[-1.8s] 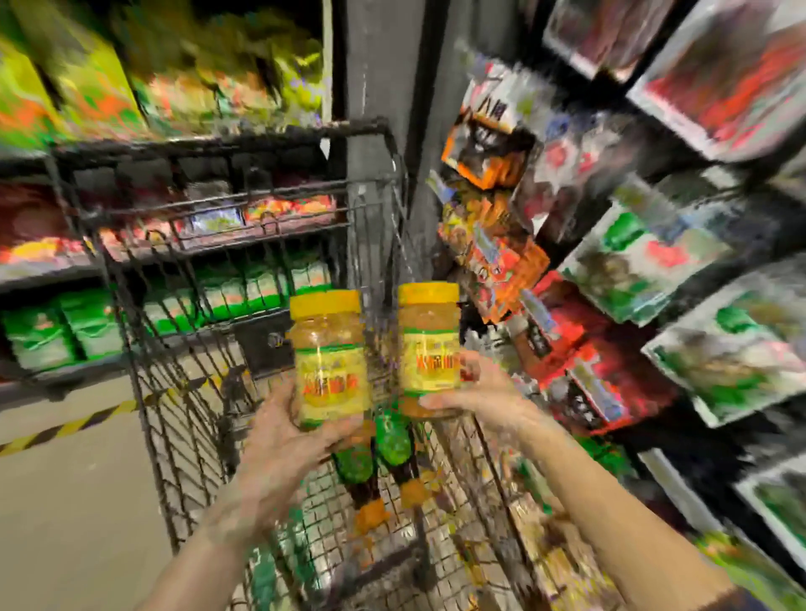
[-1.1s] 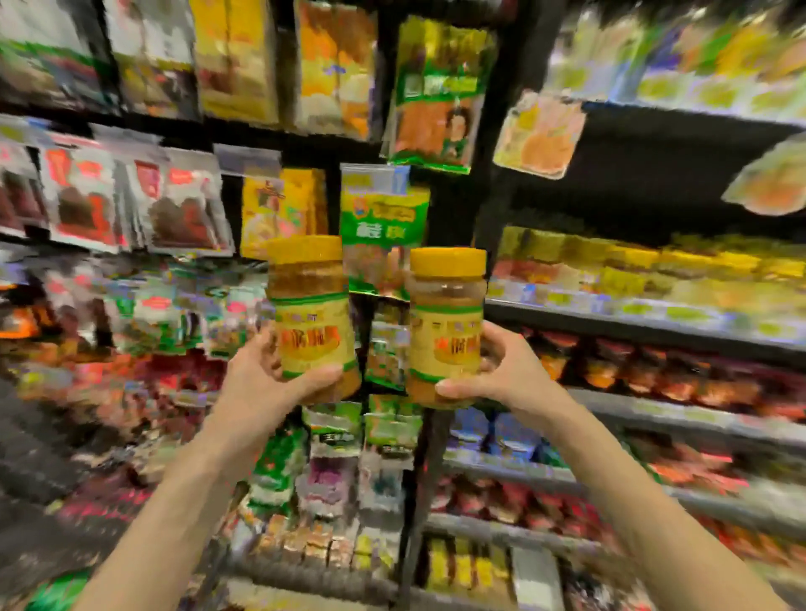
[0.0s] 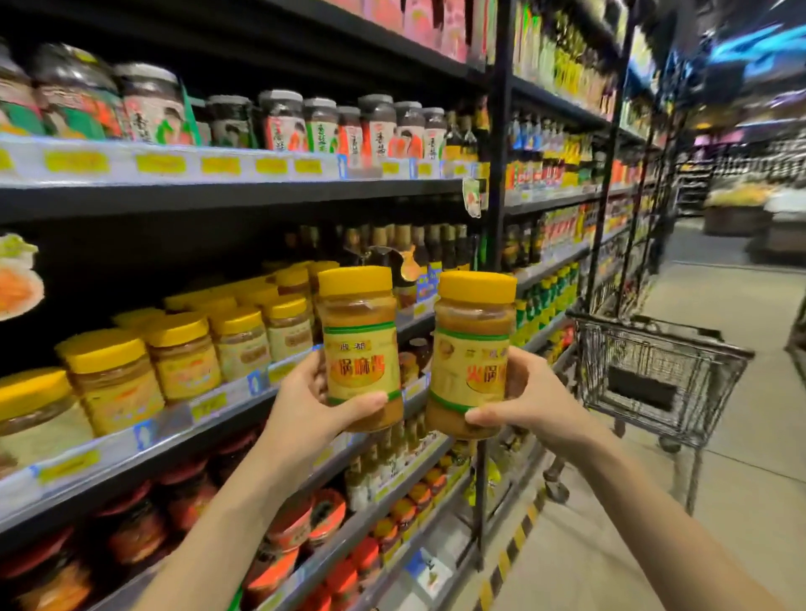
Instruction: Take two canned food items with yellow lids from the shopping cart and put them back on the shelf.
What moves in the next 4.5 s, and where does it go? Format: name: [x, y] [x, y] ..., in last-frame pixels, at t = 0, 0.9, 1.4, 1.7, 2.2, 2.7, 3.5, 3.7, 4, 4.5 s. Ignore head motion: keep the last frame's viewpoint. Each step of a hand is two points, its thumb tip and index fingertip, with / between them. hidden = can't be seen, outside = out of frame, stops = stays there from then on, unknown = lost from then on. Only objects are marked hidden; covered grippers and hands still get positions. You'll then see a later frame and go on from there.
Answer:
yellow-lidded jar with green-edged label: [360, 350] [363, 282] [355, 291] [356, 295] [355, 298] [352, 300] [384, 266] stops
yellow-lidded jar with green-edged label: [470, 355] [437, 284] [430, 282] [428, 281] [419, 289] [413, 294] [357, 299] [356, 294] [352, 286] [325, 296]
left hand: [389, 401]/[365, 349] [388, 302]/[354, 286] [375, 309]/[345, 299] [378, 314]/[357, 305] [377, 324]/[360, 310] [369, 322]/[353, 311] [384, 259]/[346, 263] [383, 253]/[348, 253] [374, 246]/[352, 243] [345, 267]/[326, 254]
right hand: [463, 418]/[457, 355] [450, 308]/[432, 283] [440, 307]/[426, 281] [439, 306]/[424, 280] [430, 315]/[417, 288] [425, 318]/[410, 291] [372, 327]/[356, 297] [369, 322]/[354, 290] [369, 312]/[356, 280] [382, 340]/[367, 308]

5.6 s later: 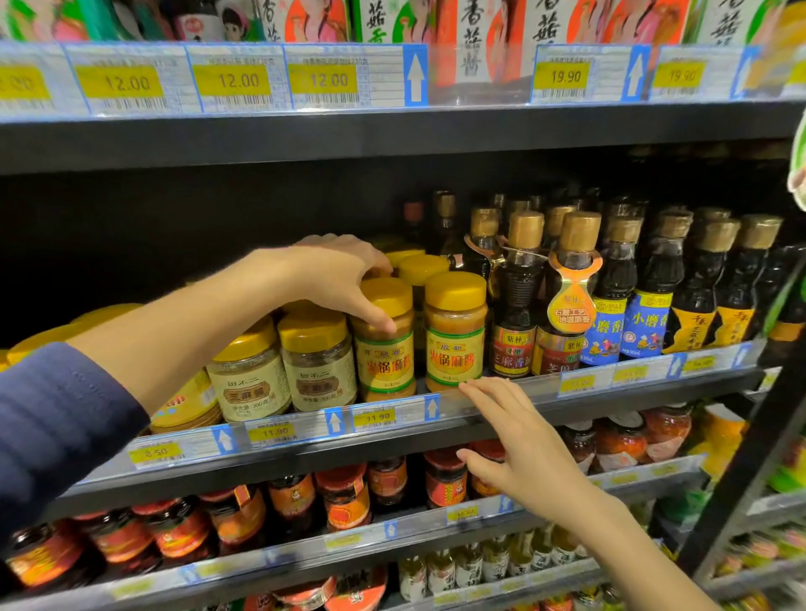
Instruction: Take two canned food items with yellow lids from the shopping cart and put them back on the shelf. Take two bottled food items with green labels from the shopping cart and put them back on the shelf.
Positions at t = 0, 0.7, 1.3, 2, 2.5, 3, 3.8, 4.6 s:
left hand: [399, 324]/[398, 262] [240, 531]/[248, 449] unknown
right hand: [455, 447]/[453, 378] [417, 508]/[392, 439] outside unknown

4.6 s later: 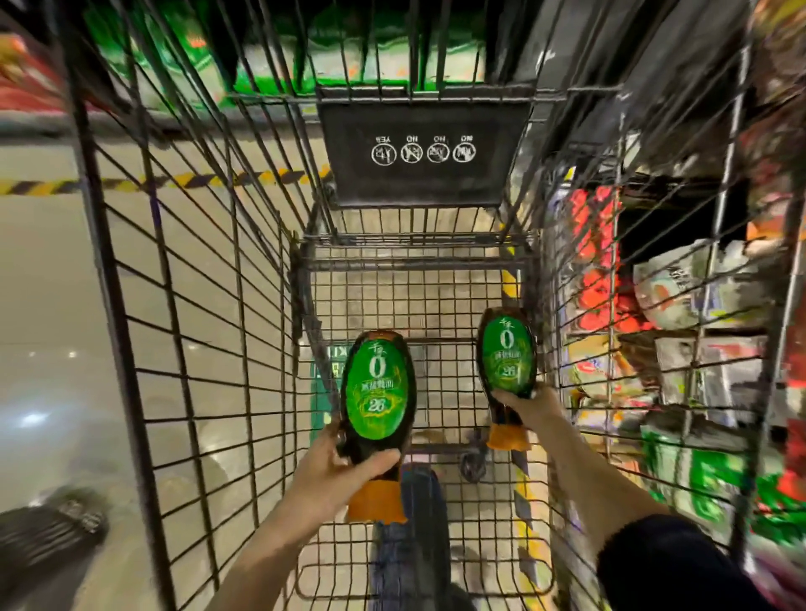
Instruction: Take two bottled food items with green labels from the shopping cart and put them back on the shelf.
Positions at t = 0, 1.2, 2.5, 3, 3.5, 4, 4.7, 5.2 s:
dark squeeze bottle with green label: [378, 413] outside hidden hidden hidden hidden hidden hidden
dark squeeze bottle with green label: [508, 370] [681, 410] hidden hidden hidden hidden hidden hidden
right hand: [493, 398]/[516, 392] [684, 569]/[709, 502] unknown

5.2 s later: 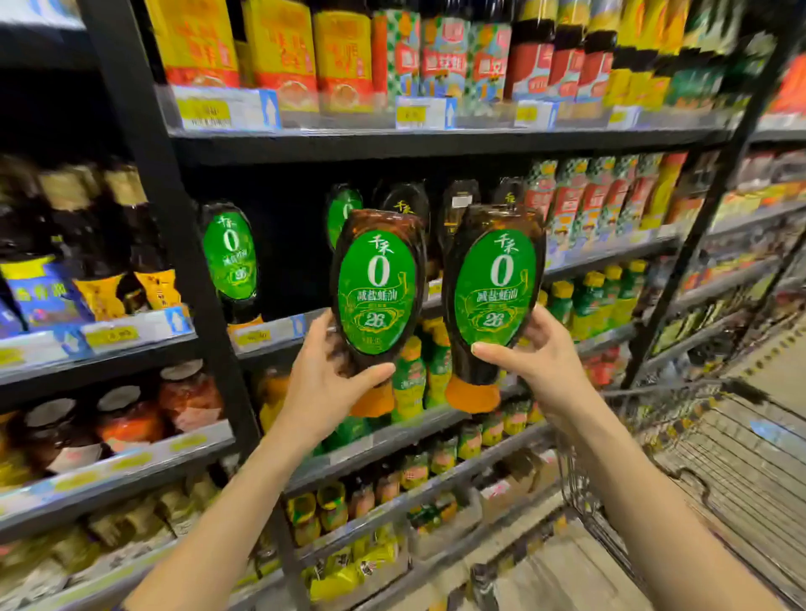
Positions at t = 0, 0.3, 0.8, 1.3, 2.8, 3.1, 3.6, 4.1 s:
dark squeeze bottle with green label: [377, 306] [336, 254] [308, 222] [304, 255] [282, 265] [284, 262] [284, 263] [289, 255]
dark squeeze bottle with green label: [491, 302] [436, 238] [399, 212] [401, 211] [352, 244] [353, 243] stops
left hand: [395, 369]/[355, 306] [359, 305]/[314, 257] [330, 273]/[281, 229] [325, 290]/[283, 260] [315, 295]/[274, 299] [320, 285]/[275, 298] [315, 294]/[279, 288] [346, 294]/[331, 274]
right hand: [472, 351]/[487, 308] [422, 287]/[432, 247] [386, 265]/[390, 224] [389, 260]/[390, 219] [347, 278]/[352, 251] [347, 280]/[354, 253] [349, 279]/[356, 251] [375, 210]/[369, 183]

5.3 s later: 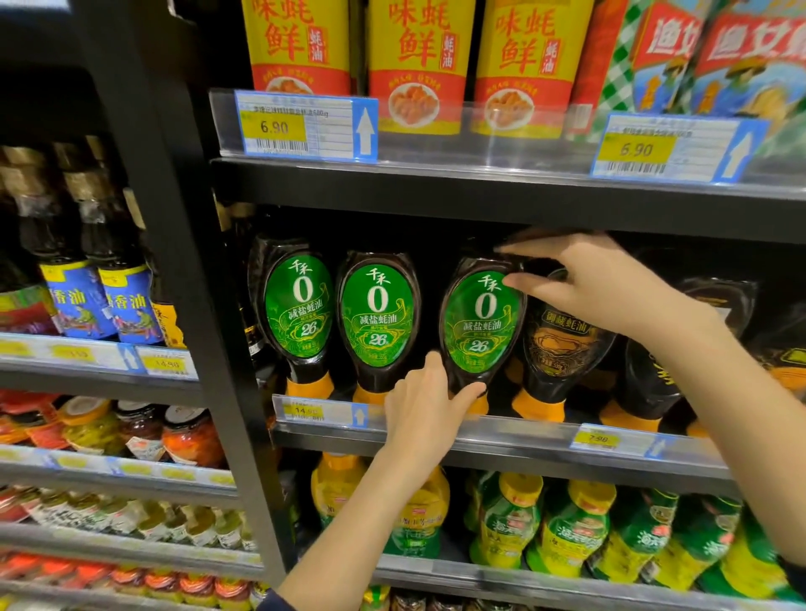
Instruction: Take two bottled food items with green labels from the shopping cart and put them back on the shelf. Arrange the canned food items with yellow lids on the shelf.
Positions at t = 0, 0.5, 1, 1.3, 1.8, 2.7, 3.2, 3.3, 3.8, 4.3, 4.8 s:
left hand: [484, 377]/[440, 364] [391, 378]/[336, 343] [406, 376]/[360, 372] [406, 376]/[362, 375] [378, 377]/[346, 354] outside outside outside outside outside outside
right hand: [503, 276]/[488, 234] [383, 268]/[378, 232] [384, 260]/[374, 226] [390, 261]/[379, 232] [428, 296]/[403, 228] outside/[200, 544] outside outside outside outside outside

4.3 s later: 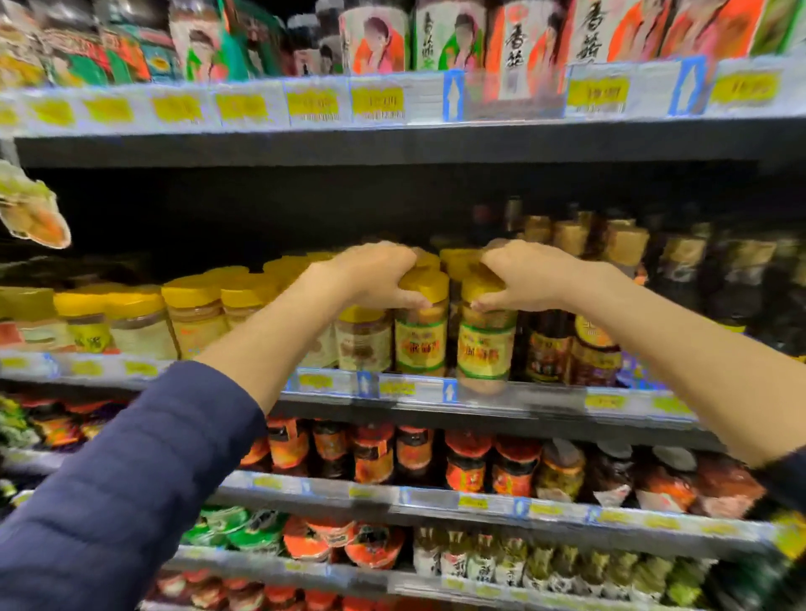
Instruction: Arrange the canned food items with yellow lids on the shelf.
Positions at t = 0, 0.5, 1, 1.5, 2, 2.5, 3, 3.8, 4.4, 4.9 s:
yellow-lidded jar with green-edged label: [486, 333] [487, 333] [482, 332] [482, 331] [470, 320] stops
yellow-lidded jar with beige label: [320, 343] [320, 343] [320, 343] [320, 343] [320, 343] [303, 330] stops
yellow-lidded jar with yellow label: [248, 302] [248, 302] [248, 302] [248, 302] [248, 302] [248, 302] [248, 302] [248, 302] [245, 320] [244, 321]
left hand: [430, 300]/[421, 252] [442, 298]/[423, 256] [441, 302]/[423, 259] [434, 302]/[419, 262] [310, 285]/[309, 258] [310, 309]/[306, 271] [314, 318]/[317, 277] [221, 278]/[227, 260] [198, 302]/[203, 269] [198, 306]/[198, 272]
right hand: [469, 302]/[487, 271] [460, 305]/[472, 263] [466, 305]/[459, 261] [461, 307]/[453, 259] [368, 291]/[364, 255] [326, 308]/[356, 259] [333, 319]/[363, 276] [221, 296]/[257, 255] [223, 310]/[243, 259] [219, 310]/[244, 262]

